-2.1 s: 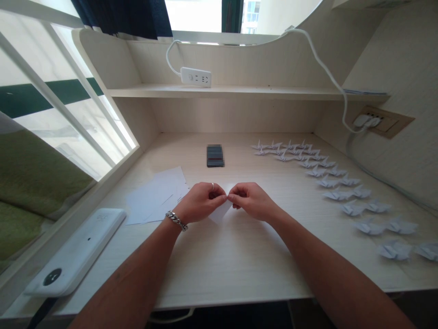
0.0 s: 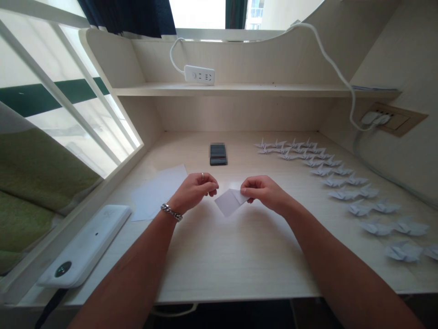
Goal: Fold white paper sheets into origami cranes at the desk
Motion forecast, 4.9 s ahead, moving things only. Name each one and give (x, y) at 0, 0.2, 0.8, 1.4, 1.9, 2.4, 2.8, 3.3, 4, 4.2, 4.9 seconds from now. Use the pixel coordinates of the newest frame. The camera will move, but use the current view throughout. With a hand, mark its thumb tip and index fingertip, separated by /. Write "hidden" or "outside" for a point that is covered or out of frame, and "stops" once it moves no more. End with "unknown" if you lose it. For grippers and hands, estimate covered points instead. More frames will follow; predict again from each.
white folded origami paper: (230, 202) (228, 203) (223, 198) (227, 181) (228, 192) (226, 189) (227, 193) (224, 195) stops
left hand: (220, 187)/(220, 191) (231, 191)/(228, 196) (224, 185)/(221, 190) (227, 185)/(226, 181) (227, 192)/(230, 189) (225, 188)/(225, 184) (227, 190)/(228, 185) (225, 188)/(227, 185) (223, 184)/(227, 181) (226, 183)/(227, 179) (230, 191)/(227, 185)
right hand: (240, 192)/(242, 196) (238, 192)/(240, 196) (235, 188)/(236, 188) (234, 186)/(235, 189) (234, 185)/(237, 187) (238, 193)/(234, 184) (234, 189)/(230, 187) (237, 189)/(230, 183) (233, 190)/(229, 186) (232, 188)/(229, 185) (229, 191)/(227, 190)

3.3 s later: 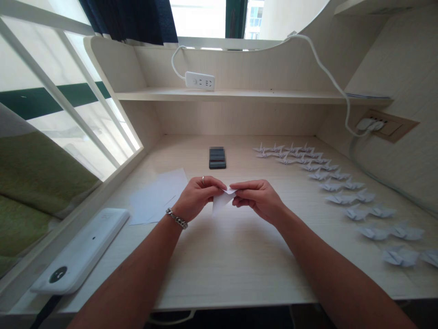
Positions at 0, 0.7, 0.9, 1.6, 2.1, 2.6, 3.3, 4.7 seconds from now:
right hand: (236, 193)/(230, 187) (232, 193)/(229, 190) (231, 192)/(228, 189) (229, 195)/(226, 194) (228, 195)/(227, 193) (229, 194)/(229, 190) (231, 188)/(230, 188) (228, 194)/(231, 200)

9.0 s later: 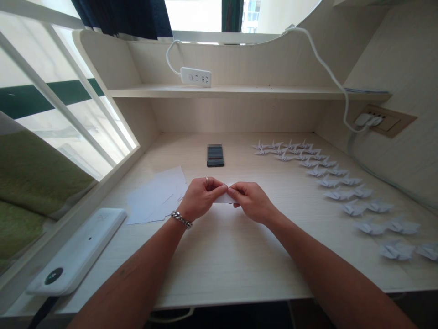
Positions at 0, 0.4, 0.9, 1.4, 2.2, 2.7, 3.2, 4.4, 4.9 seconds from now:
white folded origami paper: (225, 197) (224, 198) (225, 197) (224, 195) (221, 188) (221, 190) (221, 192) (221, 191) (210, 183)
left hand: (229, 187)/(226, 192) (227, 185)/(224, 193) (227, 187)/(225, 192) (227, 183)/(224, 189) (221, 177)/(218, 181) (225, 179)/(222, 184) (225, 184)/(221, 187) (227, 187)/(224, 189) (215, 177)/(210, 179)
right hand: (227, 190)/(231, 202) (227, 191)/(230, 201) (228, 189)/(231, 198) (227, 190)/(229, 198) (230, 183)/(229, 193) (227, 191)/(229, 194) (229, 187)/(228, 193) (230, 190)/(228, 193) (239, 189)/(237, 192)

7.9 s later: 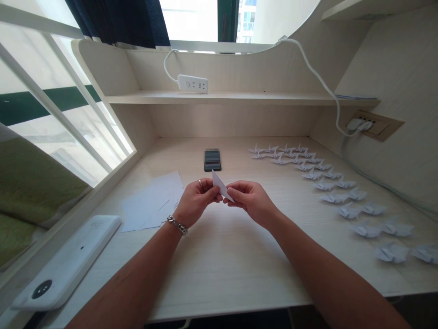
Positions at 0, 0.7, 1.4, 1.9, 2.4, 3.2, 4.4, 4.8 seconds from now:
white folded origami paper: (220, 186) (223, 188) (222, 187) (229, 191) (232, 192) (232, 200) (223, 186) (225, 187)
left hand: (222, 188)/(222, 189) (222, 190)/(222, 192) (229, 191)/(227, 184) (231, 197)/(231, 180) (222, 189)/(227, 181) (229, 194)/(227, 190) (222, 183)/(217, 186) (231, 195)/(226, 186)
right hand: (228, 190)/(224, 191) (230, 191)/(224, 194) (231, 192)/(230, 194) (231, 192)/(226, 192) (235, 191)/(231, 184) (230, 196)/(228, 191) (228, 188)/(228, 180) (230, 187)/(232, 177)

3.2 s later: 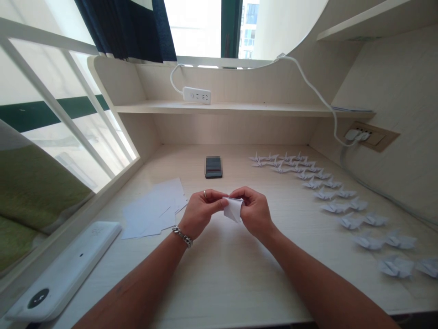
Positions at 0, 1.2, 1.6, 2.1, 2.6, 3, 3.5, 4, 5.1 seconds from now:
white folded origami paper: (233, 208) (224, 194) (227, 195) (227, 195) (227, 198) (226, 198) (225, 199) (228, 201) (231, 198)
left hand: (230, 202)/(228, 198) (223, 191)/(219, 194) (232, 203)/(227, 193) (227, 201)/(225, 191) (229, 201)/(231, 195) (227, 200)/(229, 195) (227, 200)/(225, 191) (230, 200)/(224, 190) (233, 203)/(224, 210)
right hand: (231, 204)/(229, 199) (230, 196)/(229, 188) (232, 195)/(233, 185) (232, 196)/(231, 186) (231, 198)/(229, 188) (230, 198)/(230, 188) (229, 198)/(229, 190) (231, 194)/(232, 191) (231, 195)/(234, 188)

